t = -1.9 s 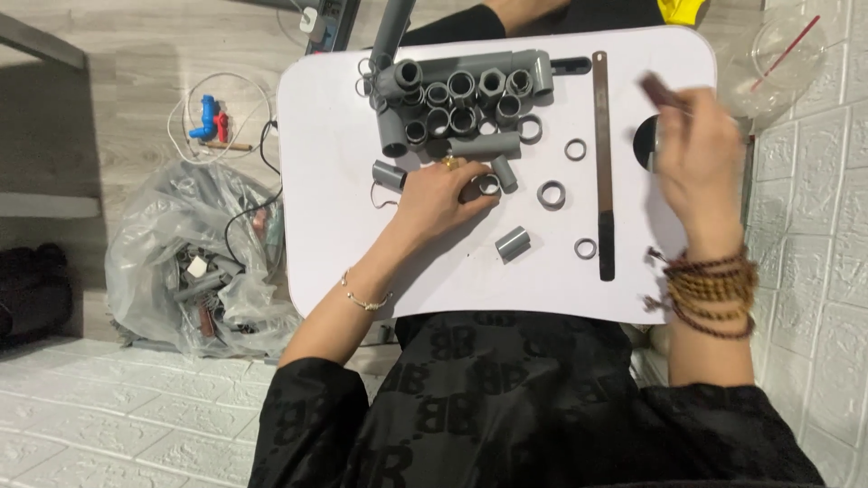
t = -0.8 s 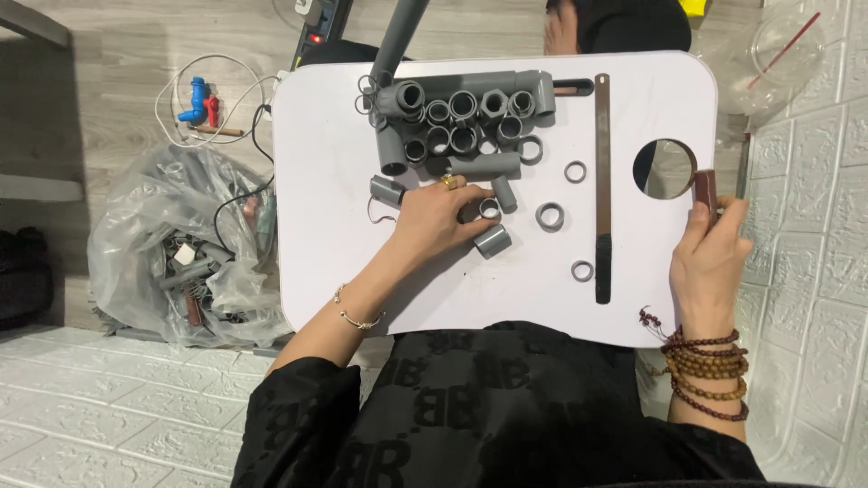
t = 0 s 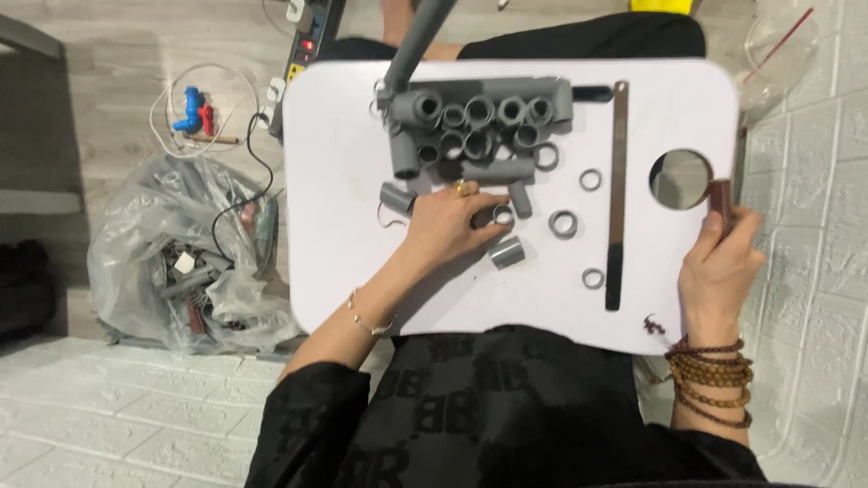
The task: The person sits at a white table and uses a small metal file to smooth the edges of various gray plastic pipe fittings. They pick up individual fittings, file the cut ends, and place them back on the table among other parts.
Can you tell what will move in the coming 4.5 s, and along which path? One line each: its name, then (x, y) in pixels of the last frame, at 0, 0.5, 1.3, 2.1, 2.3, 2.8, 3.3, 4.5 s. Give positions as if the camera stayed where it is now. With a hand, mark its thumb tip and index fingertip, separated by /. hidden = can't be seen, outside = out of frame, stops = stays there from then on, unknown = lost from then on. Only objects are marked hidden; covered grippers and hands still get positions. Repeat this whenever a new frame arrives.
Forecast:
small brown-handled file tool: (720, 205) (712, 190) (523, 211) (522, 204) (523, 203) (526, 203) (540, 200) (525, 209)
short gray plastic pipe fitting: (500, 216) (498, 209) (494, 214) (492, 206) (492, 203) (493, 207) (489, 200) (496, 208)
right hand: (719, 216)/(727, 210) (713, 203)/(722, 192) (529, 216)/(523, 201) (527, 208)/(521, 193) (524, 208)/(516, 193) (531, 207)/(524, 191) (543, 204)/(535, 186) (515, 218)/(513, 202)

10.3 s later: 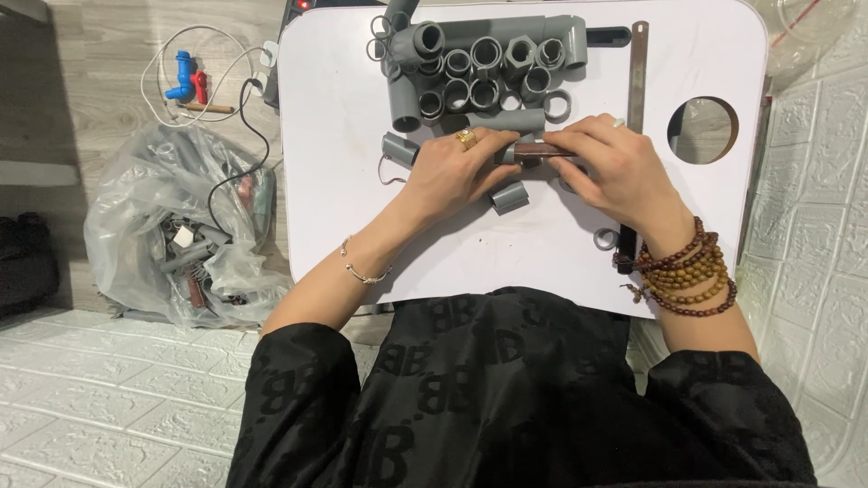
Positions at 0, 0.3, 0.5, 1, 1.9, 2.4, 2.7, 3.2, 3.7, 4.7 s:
small brown-handled file tool: (545, 152) (546, 152) (546, 159) (551, 137) (545, 138) (561, 135) (553, 136) (550, 139) (547, 145) (543, 144)
left hand: (517, 169)/(516, 137) (517, 171)/(516, 137) (518, 171)/(518, 137) (513, 161)/(514, 127) (505, 156)/(507, 119) (508, 157)/(507, 120) (506, 159)/(502, 124) stops
right hand: (550, 159)/(546, 141) (551, 158)/(547, 142) (543, 164)/(540, 146) (575, 143)/(573, 125) (561, 146)/(551, 127) (574, 145)/(565, 121) (575, 147)/(549, 122) (553, 153)/(540, 120) (551, 154)/(535, 127) (546, 153)/(527, 126)

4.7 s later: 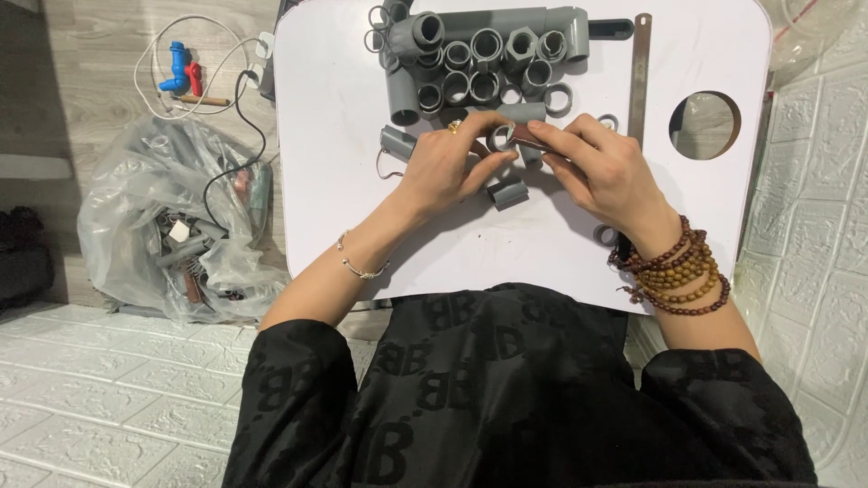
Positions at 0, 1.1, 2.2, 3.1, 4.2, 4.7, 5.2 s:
short gray plastic pipe fitting: (500, 138) (503, 143) (501, 143) (500, 141) (502, 144) (504, 156) (503, 158)
left hand: (509, 157)/(504, 122) (513, 158)/(505, 123) (513, 159)/(506, 126) (510, 157)/(504, 126) (510, 164)/(507, 129) (509, 171)/(505, 142) (505, 174)/(501, 144)
right hand: (546, 150)/(527, 123) (547, 146)/(528, 121) (546, 142)/(518, 126) (553, 136)/(522, 119) (542, 148)/(527, 122) (546, 150)/(531, 126) (538, 159)/(519, 140)

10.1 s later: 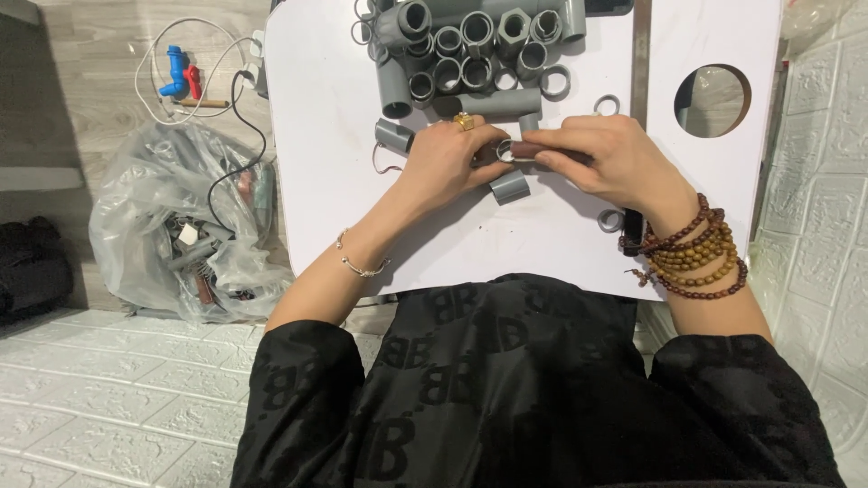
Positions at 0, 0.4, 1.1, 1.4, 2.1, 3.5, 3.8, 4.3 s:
small brown-handled file tool: (541, 152) (540, 142) (542, 146) (544, 151) (545, 158) (545, 164) (548, 167) (565, 163)
short gray plastic pipe fitting: (503, 150) (505, 151) (508, 156) (513, 160) (512, 159) (510, 165) (511, 166) (515, 172)
left hand: (507, 169)/(504, 141) (507, 169)/(505, 139) (508, 168)/(504, 145) (509, 178)/(515, 146) (509, 178)/(516, 144) (509, 183)/(515, 150) stops
right hand: (539, 152)/(527, 133) (535, 148)/(520, 123) (542, 156)/(530, 139) (542, 155)/(533, 141) (542, 163)/(528, 148) (537, 166)/(524, 155) (539, 165)/(525, 157) (548, 170)/(541, 142)

